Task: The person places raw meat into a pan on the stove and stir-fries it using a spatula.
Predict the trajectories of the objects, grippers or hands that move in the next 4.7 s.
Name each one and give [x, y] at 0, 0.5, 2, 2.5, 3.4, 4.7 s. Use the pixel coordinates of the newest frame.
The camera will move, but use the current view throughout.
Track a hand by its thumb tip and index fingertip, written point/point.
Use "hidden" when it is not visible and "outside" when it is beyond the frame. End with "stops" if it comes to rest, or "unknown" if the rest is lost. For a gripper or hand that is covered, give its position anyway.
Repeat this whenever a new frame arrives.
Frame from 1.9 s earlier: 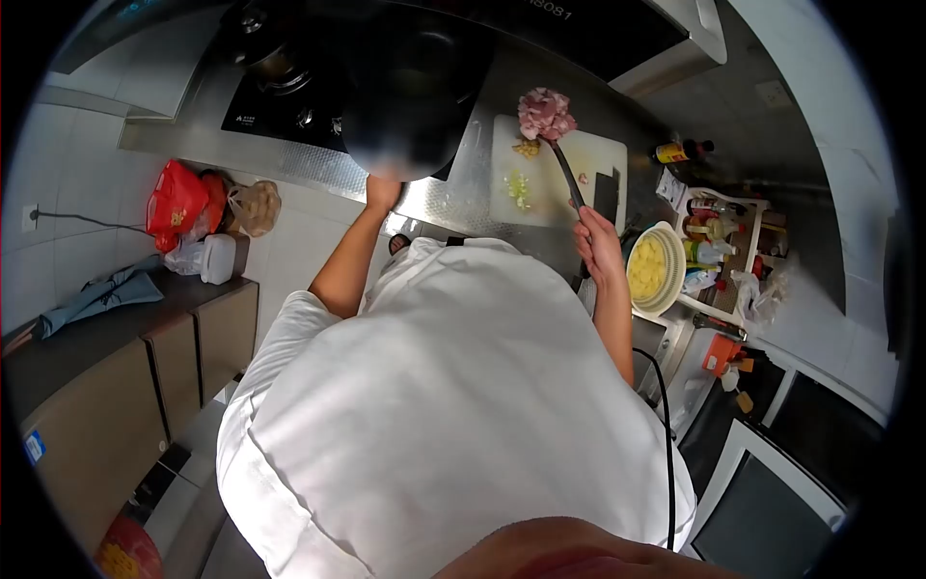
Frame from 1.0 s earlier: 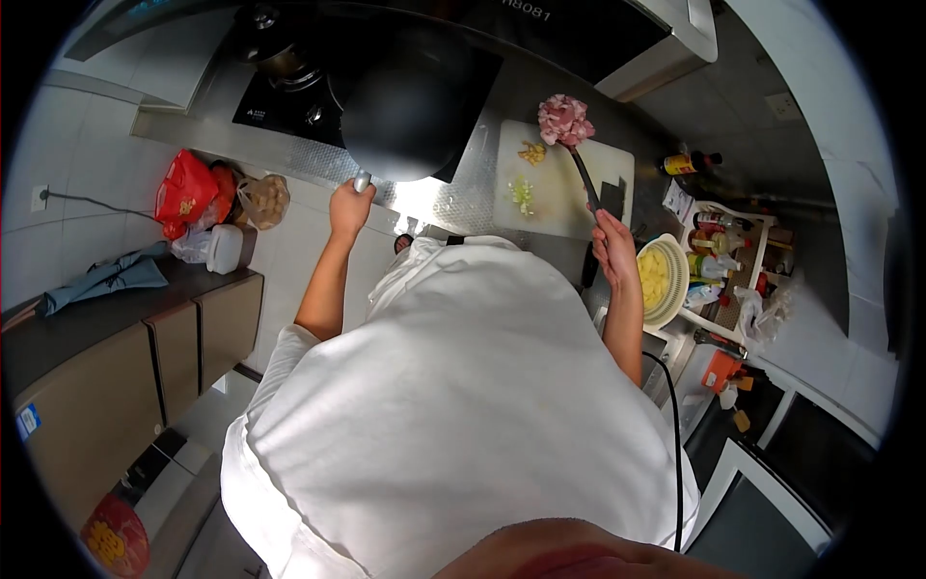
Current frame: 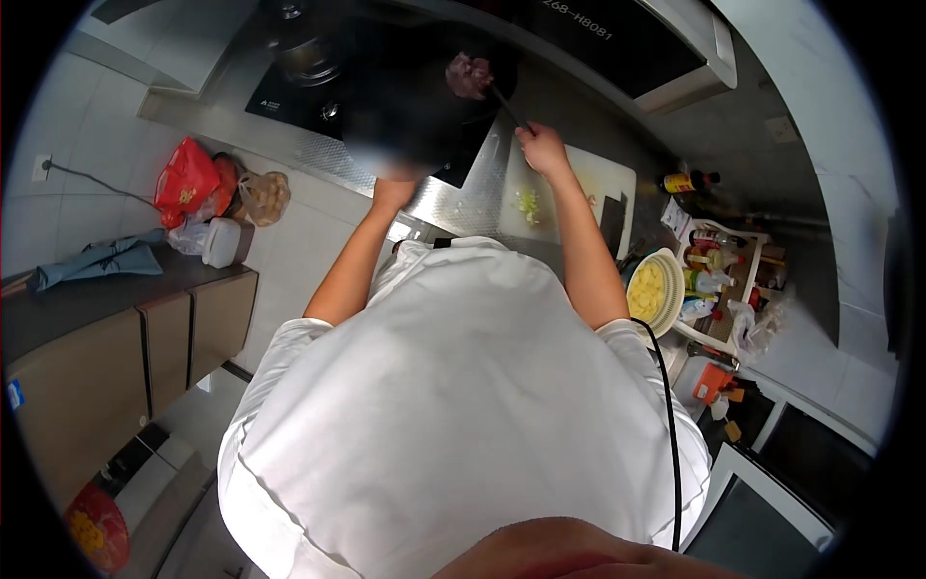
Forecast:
black wok: [417, 96] [442, 80] [440, 87] [429, 81] stops
long-handled spatula: [498, 97] [501, 101] [486, 101] [471, 114] [470, 101] [472, 92]
pile of meat pieces: [469, 75] [447, 90] [440, 87] [408, 87] [427, 83] [433, 87]
left hand: [418, 170]/[410, 173] [416, 169]/[423, 178] [429, 171]/[439, 182] stops
right hand: [514, 131]/[516, 135] [537, 137]/[537, 116] [498, 126]/[504, 114] [510, 161]/[515, 141] [502, 128]/[500, 113] [482, 106]/[482, 96]

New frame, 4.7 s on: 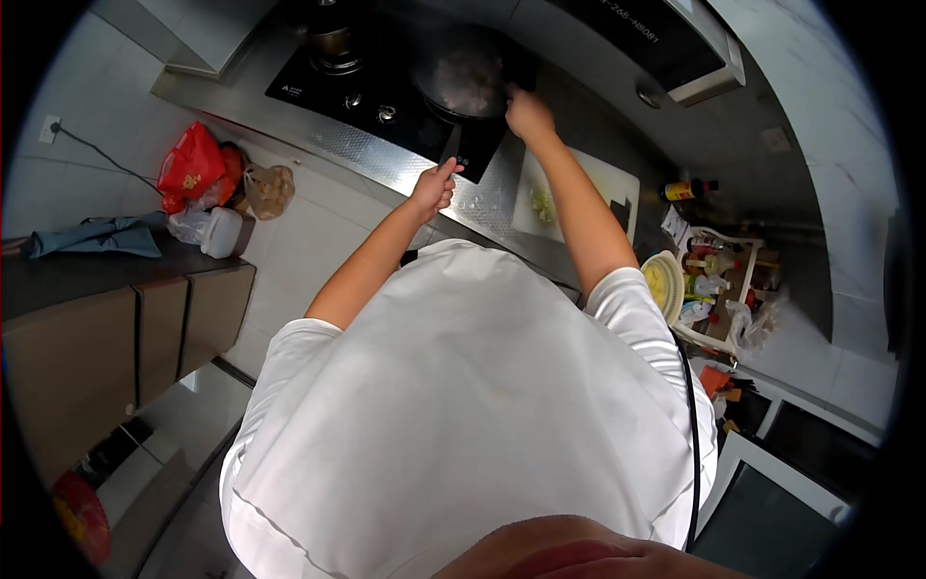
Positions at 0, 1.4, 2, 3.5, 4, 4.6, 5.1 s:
long-handled spatula: [501, 90] [538, 104] [546, 75] [533, 76] [519, 70] [498, 67] [528, 111]
right hand: [510, 103]/[509, 94] [559, 133]/[566, 128] [568, 87]/[574, 85] [564, 87]/[568, 85] [541, 62]/[556, 68] [504, 78]/[506, 76] [559, 133]/[555, 117]

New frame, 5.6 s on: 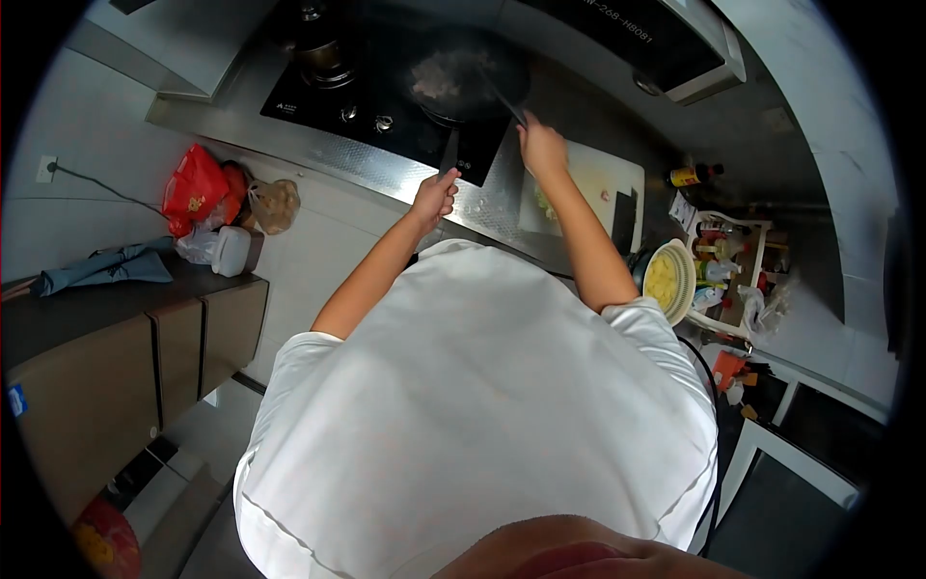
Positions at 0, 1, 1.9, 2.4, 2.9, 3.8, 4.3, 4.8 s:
long-handled spatula: [503, 101] [485, 98] [503, 91] [510, 100] [487, 91] [491, 90] [494, 87] [505, 93]
pile of meat pieces: [441, 77] [454, 83] [455, 77] [456, 74] [455, 79] [454, 83] [459, 90] [454, 80]
right hand: [521, 127]/[526, 114] [510, 123]/[508, 106] [518, 108]/[518, 95] [522, 120]/[524, 105] [501, 108]/[499, 92] [503, 104]/[506, 91] [502, 103]/[504, 92] [511, 108]/[514, 92]

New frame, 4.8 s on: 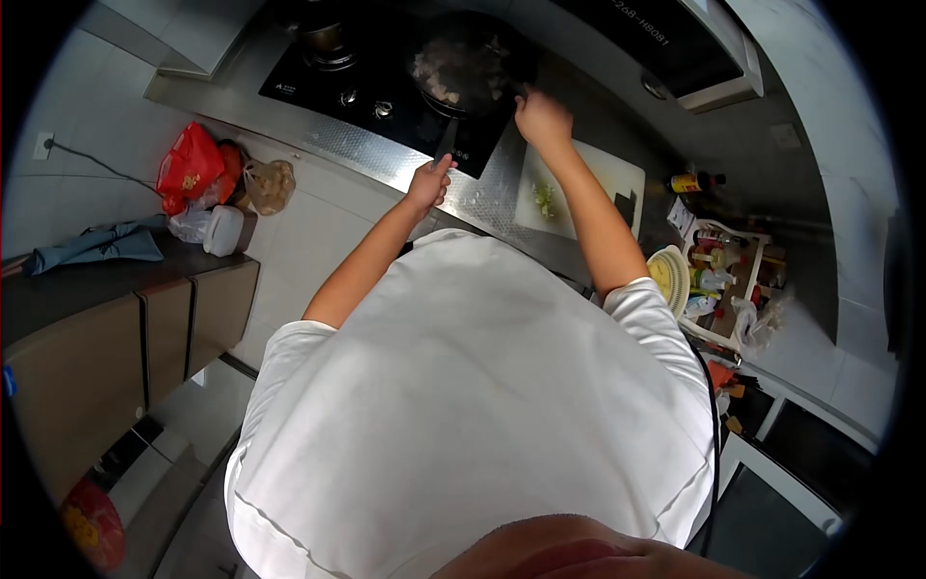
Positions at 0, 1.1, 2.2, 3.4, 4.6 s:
long-handled spatula: [509, 85] [489, 77] [528, 36] [528, 71] [499, 84]
pile of meat pieces: [457, 69] [460, 73] [471, 89] [460, 76] [451, 68]
left hand: [449, 155]/[456, 167] [449, 156]/[455, 168] [448, 154]/[453, 169] [447, 154]/[453, 168] [421, 134]/[419, 152]
right hand: [514, 101]/[519, 85] [502, 93]/[501, 80] [545, 29]/[551, 28] [548, 62]/[549, 71] [519, 112]/[519, 96]

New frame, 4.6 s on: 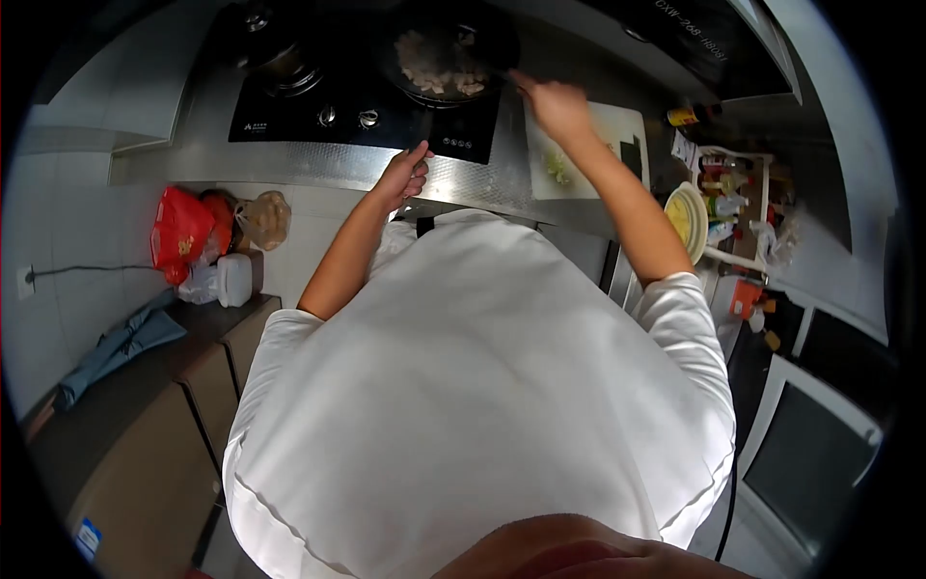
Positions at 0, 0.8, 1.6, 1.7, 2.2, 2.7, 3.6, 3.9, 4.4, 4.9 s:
long-handled spatula: [495, 71] [498, 87] [490, 43] [471, 56] [489, 63] [497, 73] [492, 55] [461, 44] [469, 13] [496, 58]
pile of meat pieces: [438, 65] [430, 70] [437, 64] [435, 67] [424, 56] [421, 56] [429, 71] [425, 71] [435, 74] [423, 66]
right hand: [525, 96]/[519, 79] [536, 104]/[526, 83] [494, 59]/[496, 43] [484, 77]/[481, 58] [502, 79]/[503, 62] [530, 91]/[519, 67] [512, 73]/[508, 54] [476, 62]/[474, 47] outside/[492, 3] [530, 48]/[525, 56]

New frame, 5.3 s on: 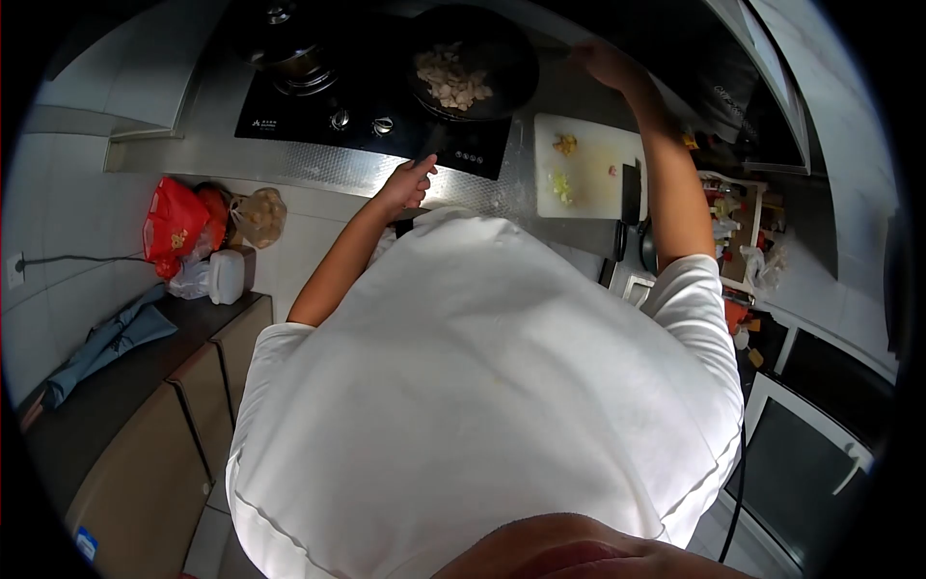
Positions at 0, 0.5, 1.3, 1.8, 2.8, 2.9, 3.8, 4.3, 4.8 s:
long-handled spatula: [547, 54] [504, 83] [525, 94] [541, 108] [504, 74] [515, 87] [533, 98] [515, 54] [510, 49]
pile of meat pieces: [451, 77] [440, 64] [469, 82] [469, 78] [466, 82] [465, 87] [469, 75] [461, 67] [469, 85]
right hand: [569, 54]/[565, 52] [524, 84]/[517, 97] [554, 112]/[545, 90] [570, 120]/[564, 102] [525, 93]/[522, 82] [541, 103]/[534, 91] [563, 115]/[553, 93] [524, 88]/[531, 71] [525, 60]/[530, 55]

